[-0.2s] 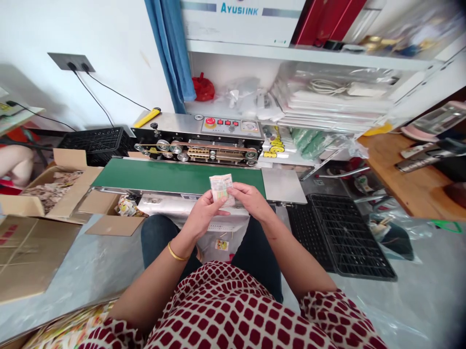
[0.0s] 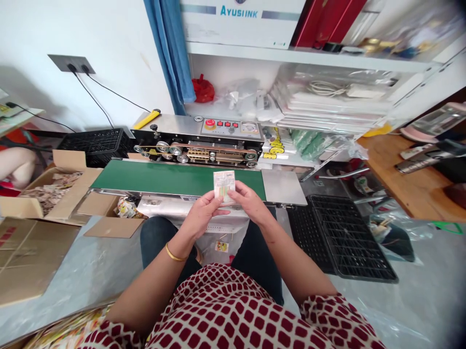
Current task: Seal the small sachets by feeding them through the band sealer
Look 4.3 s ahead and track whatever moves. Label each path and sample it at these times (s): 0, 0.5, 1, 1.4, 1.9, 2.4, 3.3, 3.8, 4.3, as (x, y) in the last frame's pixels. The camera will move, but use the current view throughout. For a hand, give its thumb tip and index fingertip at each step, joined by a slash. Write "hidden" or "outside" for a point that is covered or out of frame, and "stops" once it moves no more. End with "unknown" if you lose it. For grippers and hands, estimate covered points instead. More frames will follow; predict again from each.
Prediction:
small printed sachet: (224, 185) (250, 175) (262, 167) (229, 169) (229, 169) (229, 169) hidden hidden hidden
left hand: (225, 196)/(229, 191) (221, 199)/(222, 191) (201, 218)/(203, 214) (200, 222)/(201, 219) (177, 230)/(182, 236) (186, 235)/(188, 230) (178, 237)/(181, 231) (187, 226)/(190, 224) (221, 252)/(224, 250)
right hand: (229, 190)/(223, 186) (249, 176)/(247, 175) (258, 168)/(258, 171) (274, 167)/(272, 168) (252, 199)/(250, 199) (213, 237)/(211, 239) (221, 268)/(220, 262) (216, 284)/(216, 280) (221, 259)/(222, 256)

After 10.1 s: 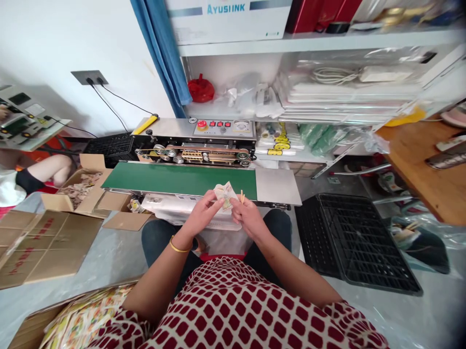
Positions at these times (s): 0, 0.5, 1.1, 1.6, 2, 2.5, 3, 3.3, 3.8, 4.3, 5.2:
small printed sachet: (225, 197) (230, 197) (239, 200) (243, 203) (244, 199) (243, 198) (239, 198) (239, 194) (240, 184) (262, 166) (186, 166)
left hand: (224, 200)/(227, 199) (226, 197)/(235, 193) (234, 205)/(246, 197) (238, 203)/(249, 202) (237, 201)/(249, 197) (238, 198)/(248, 194) (243, 203)/(246, 196) (239, 202)/(243, 194) (226, 197)/(228, 190) (175, 229)/(178, 223) (178, 232)/(183, 234)
right hand: (232, 198)/(230, 202) (259, 170)/(248, 181) (245, 176)/(226, 174) (238, 185)/(224, 188) (244, 174)/(229, 173) (245, 173)/(232, 169) (238, 187)/(227, 175) (236, 187)/(231, 186) (241, 186)/(238, 184) (259, 170)/(260, 169) (258, 202)/(256, 200)

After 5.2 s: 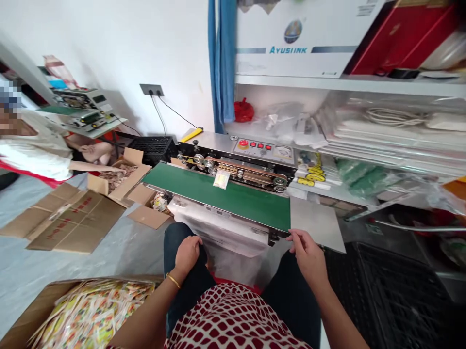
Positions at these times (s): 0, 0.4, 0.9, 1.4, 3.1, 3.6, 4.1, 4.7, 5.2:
right hand: (294, 234)/(290, 232) (258, 246)/(255, 243) (243, 255)/(240, 254) (246, 258)/(244, 258) (298, 272)/(291, 265) (308, 275)/(297, 268) (321, 294)/(317, 285) (330, 303)/(317, 296) unknown

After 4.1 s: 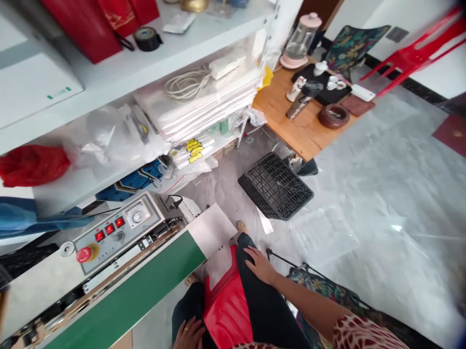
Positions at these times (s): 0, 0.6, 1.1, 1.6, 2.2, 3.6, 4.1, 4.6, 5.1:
left hand: (202, 344)/(212, 335) (202, 335)/(210, 326) (198, 331)/(209, 320) (201, 321)/(208, 317) (207, 303)/(211, 300) (208, 298)/(210, 298) stops
right hand: (247, 261)/(244, 249) (253, 253)/(249, 251) unknown

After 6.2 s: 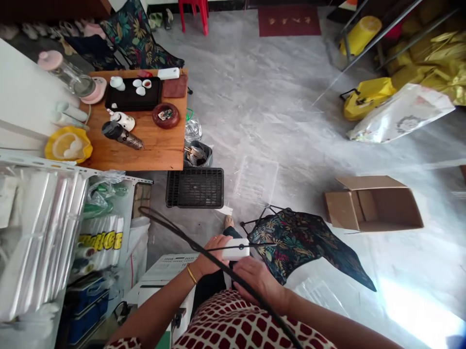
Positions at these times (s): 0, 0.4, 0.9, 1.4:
white power bank with cable: (234, 249) (237, 256) (243, 243) (289, 215)
leaf-patterned folding chair: (299, 242) (296, 240) (295, 244) (305, 253)
left hand: (224, 254)/(232, 238) (226, 262)/(239, 243) (229, 245)/(247, 230) (275, 217)/(290, 205)
right hand: (236, 284)/(230, 279) (292, 256)/(289, 257) (321, 230)/(328, 234) (347, 254)/(343, 261)

